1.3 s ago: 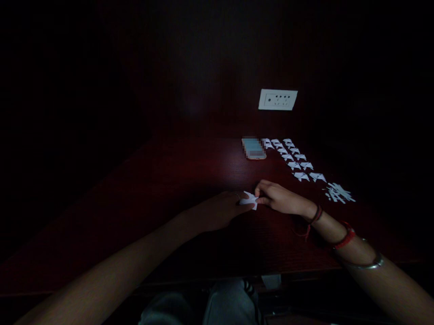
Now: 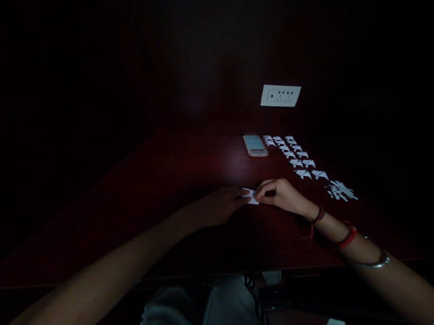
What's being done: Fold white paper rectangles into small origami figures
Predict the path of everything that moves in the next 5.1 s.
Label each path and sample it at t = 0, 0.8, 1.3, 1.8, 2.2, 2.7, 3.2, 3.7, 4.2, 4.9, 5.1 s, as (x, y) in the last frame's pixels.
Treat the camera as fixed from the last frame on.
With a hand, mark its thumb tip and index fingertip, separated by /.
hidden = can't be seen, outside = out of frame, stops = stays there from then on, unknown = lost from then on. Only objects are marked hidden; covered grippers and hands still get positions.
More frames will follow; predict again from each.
left hand: (236, 209)/(254, 200) (235, 208)/(254, 199) (236, 204)/(253, 198) (241, 202)/(254, 199) (239, 200)/(256, 199) (239, 201)/(255, 199) (238, 200)/(254, 199) (239, 202)/(250, 197) (239, 205)/(250, 201) stops
right hand: (259, 199)/(256, 201) (264, 201)/(255, 204) (263, 201)/(254, 201) (262, 204)/(255, 204) (262, 205)/(253, 199) (263, 206)/(264, 199) (262, 208)/(254, 199) (262, 204)/(255, 197) (261, 201)/(254, 193) (259, 197)/(255, 197) (259, 192)/(258, 194)

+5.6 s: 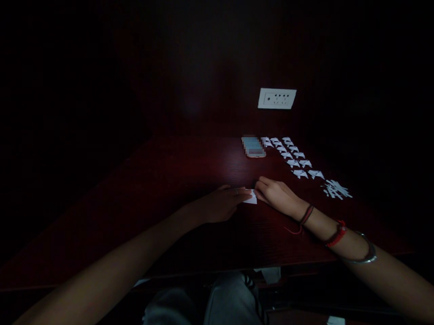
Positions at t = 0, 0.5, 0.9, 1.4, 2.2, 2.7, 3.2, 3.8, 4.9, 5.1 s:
left hand: (235, 206)/(253, 198) (235, 204)/(254, 196) (236, 205)/(254, 196) (235, 204)/(252, 197) (243, 192)/(243, 192) (240, 193)/(244, 181) (235, 201)/(253, 199) (230, 202)/(253, 200) (234, 203)/(253, 200) (236, 205)/(253, 200)
right hand: (256, 192)/(259, 192) (260, 200)/(255, 200) (261, 201)/(254, 201) (261, 197)/(252, 190) (253, 194)/(250, 185) (253, 194)/(248, 188) (255, 196)/(248, 195) (257, 195)/(250, 197) (256, 191)/(257, 193) (255, 191)/(257, 193)

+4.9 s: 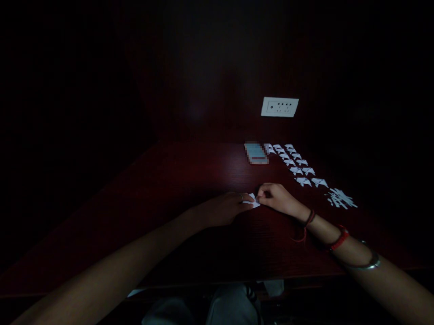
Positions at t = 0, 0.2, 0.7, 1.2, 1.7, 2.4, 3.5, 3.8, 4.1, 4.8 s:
left hand: (238, 211)/(258, 208) (240, 212)/(257, 208) (241, 211)/(259, 207) (239, 211)/(255, 207) (240, 211)/(254, 205) (240, 211)/(254, 205) (239, 208)/(255, 205) (240, 209)/(254, 206) (238, 208)/(254, 205) (236, 201)/(254, 196)
right hand: (260, 198)/(261, 201) (259, 198)/(261, 200) (266, 204)/(254, 204) (270, 200)/(261, 204) (262, 203)/(257, 202) (259, 202)/(256, 203) (265, 207)/(256, 206) (263, 208)/(253, 206) (267, 208)/(260, 208) (265, 204)/(253, 197)

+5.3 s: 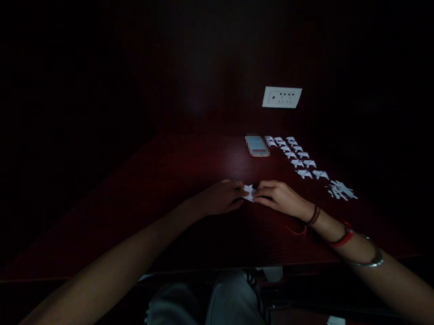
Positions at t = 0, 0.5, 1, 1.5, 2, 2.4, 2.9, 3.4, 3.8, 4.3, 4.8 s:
left hand: (243, 202)/(250, 197) (243, 204)/(250, 199) (246, 204)/(250, 198) (244, 201)/(250, 199) (244, 201)/(252, 198) (238, 203)/(252, 198) (237, 199)/(252, 197) stops
right hand: (257, 201)/(253, 199) (260, 197)/(258, 197) (259, 196)/(257, 197) (258, 200)/(255, 200) (259, 201)/(252, 201) (262, 202)/(252, 201) (263, 202)/(255, 203) (260, 198)/(253, 196) (260, 196)/(257, 198) stops

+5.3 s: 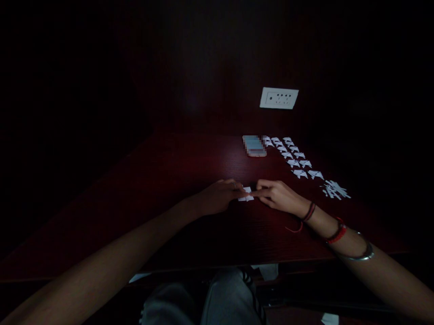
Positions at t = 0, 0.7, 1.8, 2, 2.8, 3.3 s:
left hand: (230, 197)/(250, 197) (232, 194)/(246, 192) (236, 181)/(242, 171) (248, 206)/(254, 201) (243, 203)/(255, 199) (237, 204)/(255, 202)
right hand: (261, 197)/(250, 197) (260, 197)/(251, 193) (255, 186)/(251, 177) (262, 186)/(253, 180) (258, 196)/(255, 198) (256, 195)/(254, 197)

